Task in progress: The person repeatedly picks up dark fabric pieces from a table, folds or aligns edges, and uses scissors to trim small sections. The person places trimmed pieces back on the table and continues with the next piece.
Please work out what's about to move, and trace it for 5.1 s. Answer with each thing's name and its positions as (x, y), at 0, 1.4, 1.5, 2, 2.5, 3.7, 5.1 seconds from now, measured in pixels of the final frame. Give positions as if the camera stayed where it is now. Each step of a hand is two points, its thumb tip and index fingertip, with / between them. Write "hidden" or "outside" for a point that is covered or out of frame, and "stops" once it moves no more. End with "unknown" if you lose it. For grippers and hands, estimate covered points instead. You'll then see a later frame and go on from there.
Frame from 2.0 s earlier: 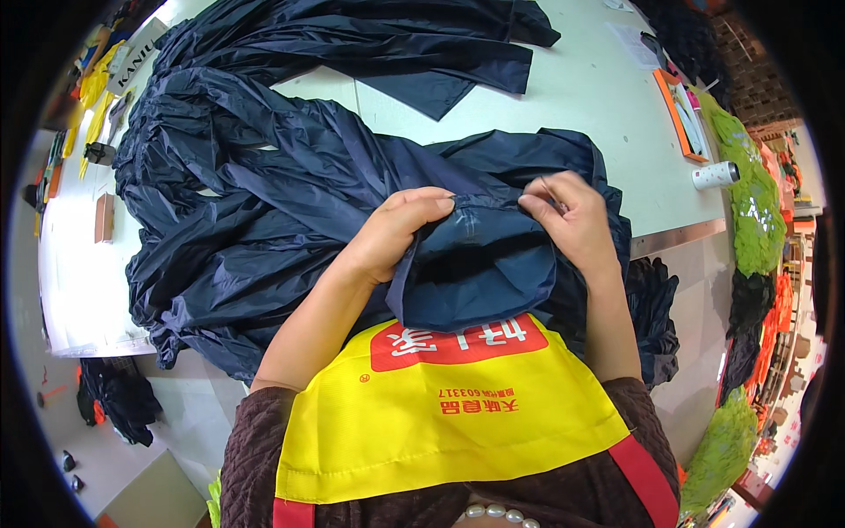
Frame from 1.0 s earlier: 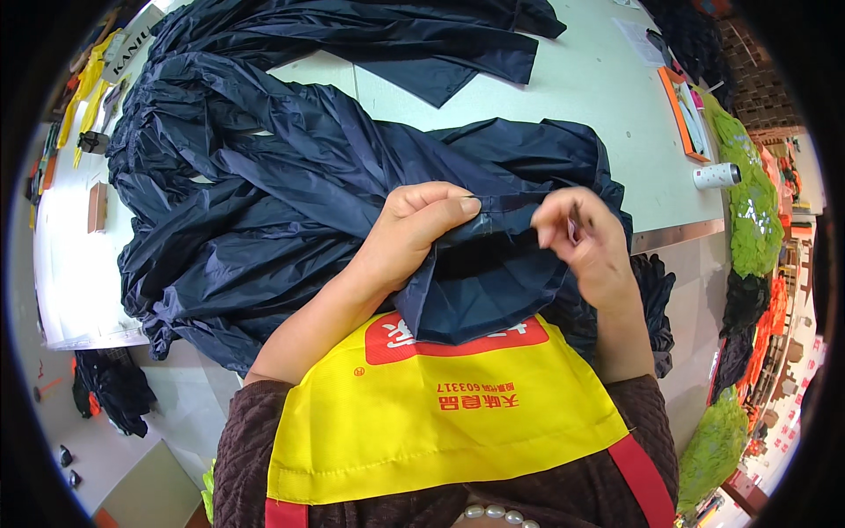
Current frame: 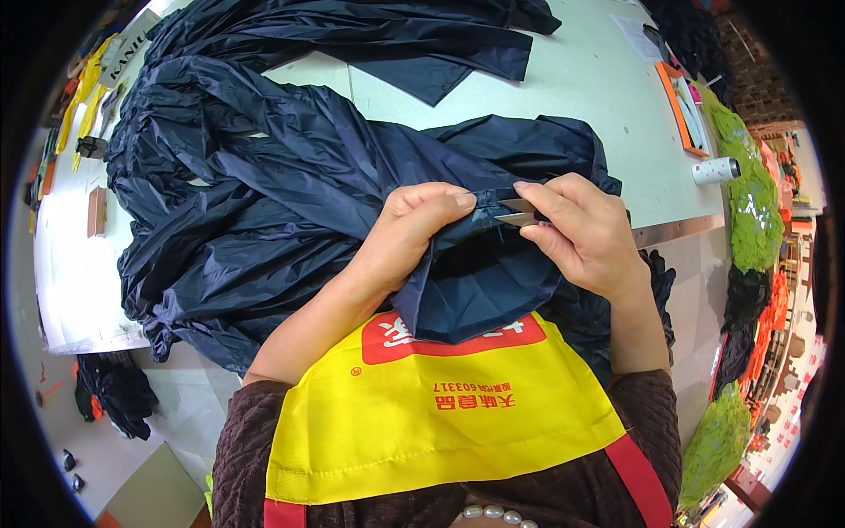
small thread snips: (520, 213) (558, 245) (560, 241) (403, 103) (492, 127) (542, 118) (453, 202)
navy rain trousers: (337, 165) (329, 159) (344, 179) (286, 174) (265, 185) (265, 185) hidden
navy rain trousers: (337, 29) (337, 29) (337, 29) (337, 29) (346, 28) (291, 82) (269, 125)
left hand: (464, 199)/(481, 210) (444, 168)/(438, 142) (424, 141)/(404, 107) (436, 178)/(411, 172) (443, 43)/(447, 28) (352, 143)/(355, 148) (383, 172)/(394, 158)
right hand: (529, 231)/(528, 190) (550, 237)/(545, 228) (566, 244)/(555, 231) (431, 112)/(429, 110) (480, 128)/(476, 127) (517, 112)/(515, 111) (419, 216)/(411, 201)

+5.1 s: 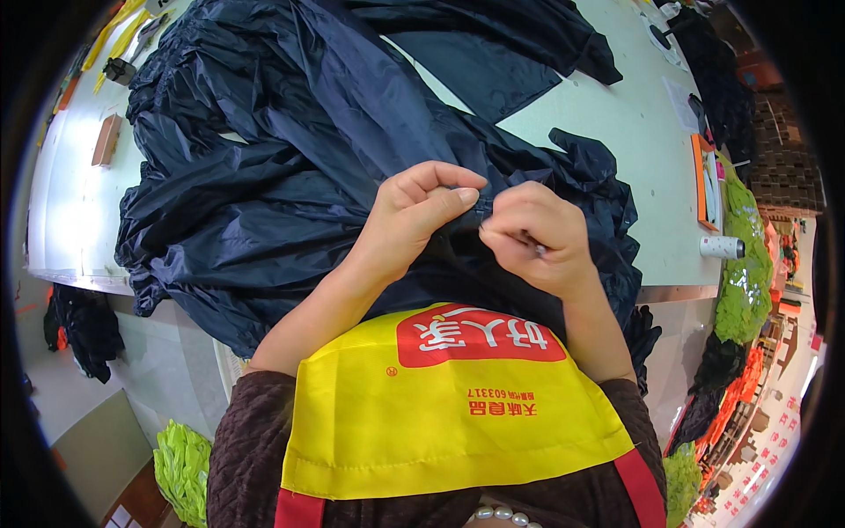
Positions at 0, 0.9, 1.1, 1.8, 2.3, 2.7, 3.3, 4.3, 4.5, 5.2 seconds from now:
small thread snips: (531, 243) (504, 215) (502, 214) (498, 214) (536, 221) (542, 167) (460, 209) (536, 184) (529, 179) (517, 178)
navy rain trousers: (363, 106) (370, 114) (371, 114) (377, 114) (377, 111) (373, 93) (349, 77) (376, 104) (376, 114) (358, 118)
left hand: (464, 191)/(476, 180) (467, 188)/(484, 181) (469, 190)/(488, 184) (470, 195)/(488, 185) (466, 192)/(485, 185) (470, 234)/(482, 236) (502, 111)/(494, 97) (464, 187)/(467, 194) (454, 159)/(465, 169) (447, 148)/(463, 163)
right hand: (492, 245)/(495, 232) (513, 232)/(520, 201) (513, 231)/(521, 202) (511, 230)/(516, 202) (499, 258)/(514, 207) (516, 168)/(506, 168) (460, 214)/(452, 198) (506, 193)/(516, 187) (507, 192)/(520, 179) (497, 203)/(511, 158)

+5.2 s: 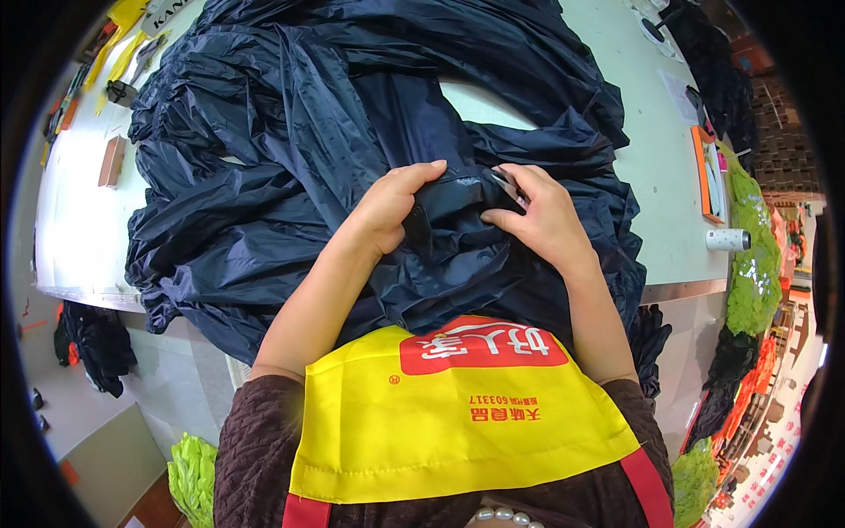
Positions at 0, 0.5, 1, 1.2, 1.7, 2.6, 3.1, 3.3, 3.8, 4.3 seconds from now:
small thread snips: (510, 189) (516, 186) (476, 176) (467, 173) (581, 141) (482, 160) (577, 178) (571, 185) (546, 178) (541, 174)
navy rain trousers: (350, 139) (366, 129) (360, 84) (360, 84) hidden hidden hidden hidden hidden hidden
navy rain trousers: (409, 46) (409, 46) (409, 46) (407, 39) (385, 58) (353, 108) (373, 102) (377, 99) (373, 95) (369, 93)
left hand: (439, 163)/(455, 177) (465, 234)/(465, 234) (523, 100)/(524, 86) (529, 91)/(536, 63) (418, 99)/(433, 82) (437, 226)/(421, 216) (327, 227)/(321, 205) (348, 245)/(332, 206) (429, 171)/(441, 166) (431, 160)/(445, 166)
right hand: (491, 215)/(502, 168) (491, 183)/(491, 176) (471, 178)/(471, 167) (467, 175)/(465, 168) (588, 123)/(548, 108) (440, 171)/(453, 186) (539, 179)/(543, 154) (540, 183)/(535, 157) (516, 170)/(508, 164) (497, 172)/(506, 140)

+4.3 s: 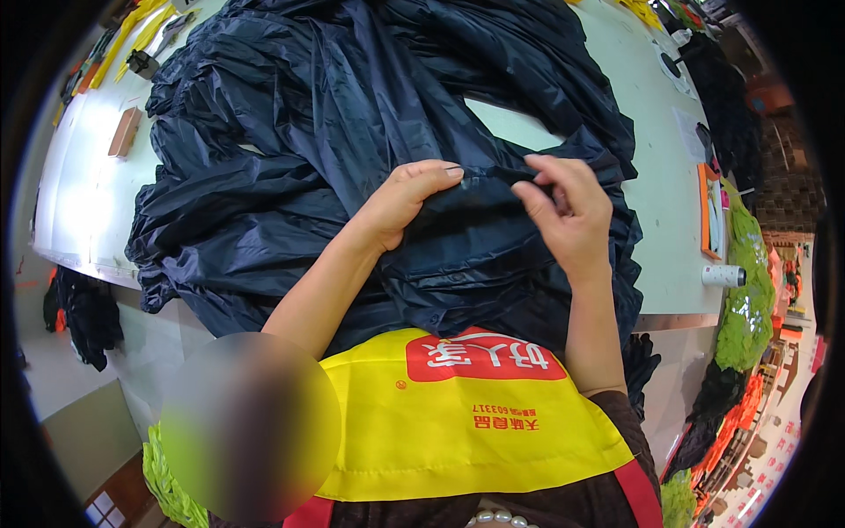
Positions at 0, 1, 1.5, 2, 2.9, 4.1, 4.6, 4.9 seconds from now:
small thread snips: (560, 198) (536, 222) (548, 283) (523, 199) (506, 203) (427, 205) (425, 210) (562, 171)
navy rain trousers: (396, 99) (411, 105) (405, 107) (402, 108) (407, 108) (389, 43) (460, 17) (482, 27)
left hand: (456, 172)/(467, 180) (484, 182)/(496, 193) (477, 178)/(488, 189) (473, 170)/(487, 191) (478, 174)/(489, 199) (446, 162)/(435, 163) (550, 81)/(541, 80) (503, 29)/(517, 21)
right hand: (518, 192)/(531, 162) (498, 216)/(512, 179) (513, 294)/(513, 265) (530, 216)/(529, 173) (515, 213)/(514, 179) (433, 237)/(427, 225) (427, 238)/(419, 218) (574, 154)/(553, 144)

